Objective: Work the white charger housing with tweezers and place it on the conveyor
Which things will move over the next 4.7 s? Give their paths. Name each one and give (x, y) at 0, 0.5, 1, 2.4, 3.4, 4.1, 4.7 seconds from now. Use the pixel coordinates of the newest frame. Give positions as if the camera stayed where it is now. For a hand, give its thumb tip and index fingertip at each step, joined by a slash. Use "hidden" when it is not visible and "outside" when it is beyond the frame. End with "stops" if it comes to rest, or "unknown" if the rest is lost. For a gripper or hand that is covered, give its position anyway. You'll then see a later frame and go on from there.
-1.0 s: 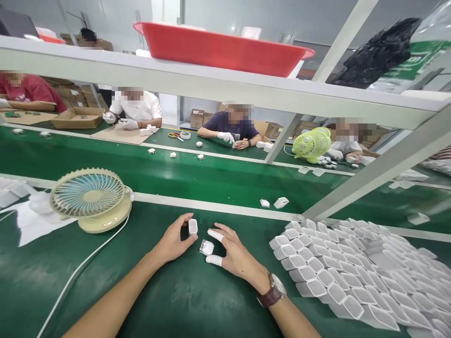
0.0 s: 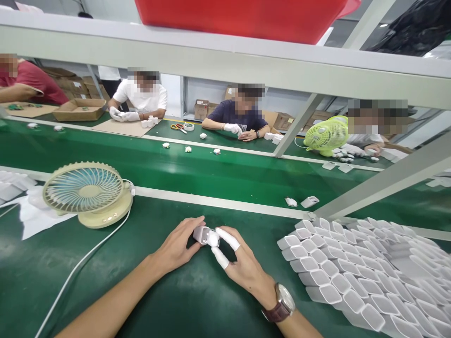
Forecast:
white charger housing: (200, 235) (200, 236) (200, 236) (208, 240) (210, 243) (197, 223) (193, 218)
left hand: (202, 240)/(205, 216) (201, 241)/(205, 219) (201, 241)/(206, 219) (204, 247)/(208, 246) (207, 250)/(211, 248) (194, 218)/(195, 220) (189, 213)/(191, 216)
right hand: (218, 246)/(215, 227) (218, 248)/(212, 228) (218, 248)/(213, 228) (218, 250)/(210, 237) (218, 250)/(210, 239) (232, 230)/(226, 224) (230, 233)/(224, 225)

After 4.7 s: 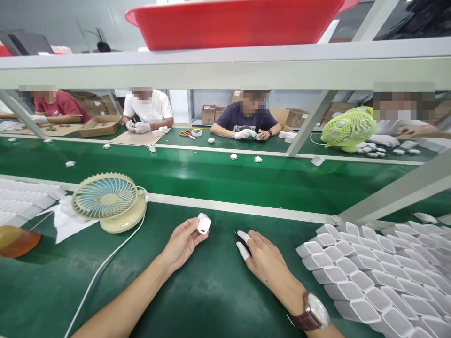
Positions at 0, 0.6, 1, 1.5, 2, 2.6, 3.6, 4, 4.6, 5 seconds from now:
white charger housing: (204, 223) (219, 247) (220, 248) (221, 249) (223, 251) (222, 250) (225, 241) (226, 242) (219, 246) (223, 247)
left hand: (199, 218)/(201, 221) (220, 256)/(218, 247) (219, 256)/(221, 250) (219, 254)/(218, 241) (219, 259)/(222, 250) (219, 257)/(220, 249) (218, 249)/(222, 239) (220, 253)/(225, 239) (221, 252)/(218, 235) (223, 257)/(220, 235)
right hand: (242, 239)/(236, 231) (231, 256)/(223, 237) (231, 258)/(224, 239) (229, 259)/(220, 240) (228, 259)/(220, 241) (229, 259)/(221, 243) (237, 250)/(229, 233) (237, 251)/(228, 234) (224, 259)/(222, 234) (228, 254)/(226, 234)

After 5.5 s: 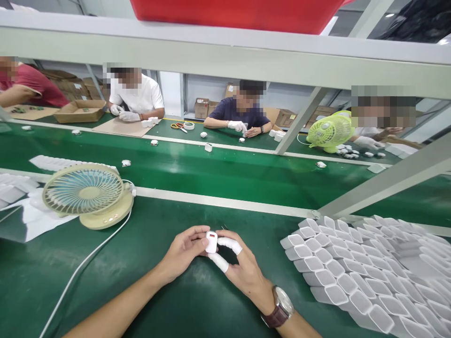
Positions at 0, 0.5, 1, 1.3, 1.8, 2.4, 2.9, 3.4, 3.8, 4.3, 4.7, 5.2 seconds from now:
white charger housing: (211, 242) (201, 229) (209, 230) (211, 232) (210, 232) (210, 232) (208, 231) (209, 237) (215, 240) (218, 222) (240, 189) (276, 200)
small charger circuit module: hidden hidden hidden hidden hidden hidden hidden (203, 235) (203, 234) (201, 215) hidden hidden
black tweezers: hidden (232, 237) (229, 236) (232, 240) (235, 244) (232, 246) (232, 249) (224, 224) (224, 224) hidden hidden hidden
left hand: (209, 239)/(211, 229) (202, 228)/(200, 214) (203, 233)/(200, 215) (206, 234)/(201, 217) (207, 236)/(200, 218) (208, 238)/(201, 220) (207, 236)/(201, 218) (204, 242)/(207, 230) (204, 241)/(206, 233) (202, 219)/(202, 207) (225, 186)/(226, 181) (286, 240)/(295, 240)
right hand: (214, 252)/(214, 239) (236, 241)/(231, 231) (239, 240)/(222, 224) (236, 239)/(225, 228) (231, 245)/(223, 236) (228, 246)/(220, 235) (230, 247)/(221, 232) (234, 243)/(215, 231) (231, 238)/(220, 225) (225, 237)/(221, 224) (224, 241)/(224, 226) (221, 245)/(217, 222)

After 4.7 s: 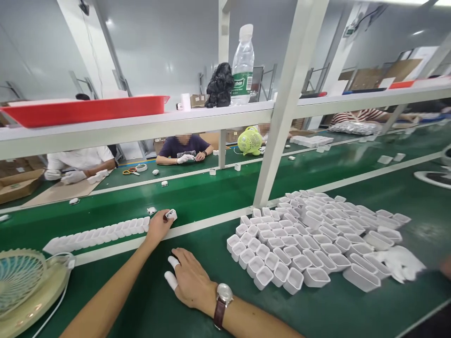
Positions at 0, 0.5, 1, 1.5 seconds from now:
white charger housing: hidden (231, 242) (190, 236) (150, 258)
left hand: (171, 215)/(172, 211) (224, 245)/(230, 241) (185, 241)/(188, 241) (151, 263)/(149, 241)
right hand: (169, 273)/(169, 256) (173, 279)/(166, 255) (178, 268)/(169, 259) (165, 281)/(154, 274)

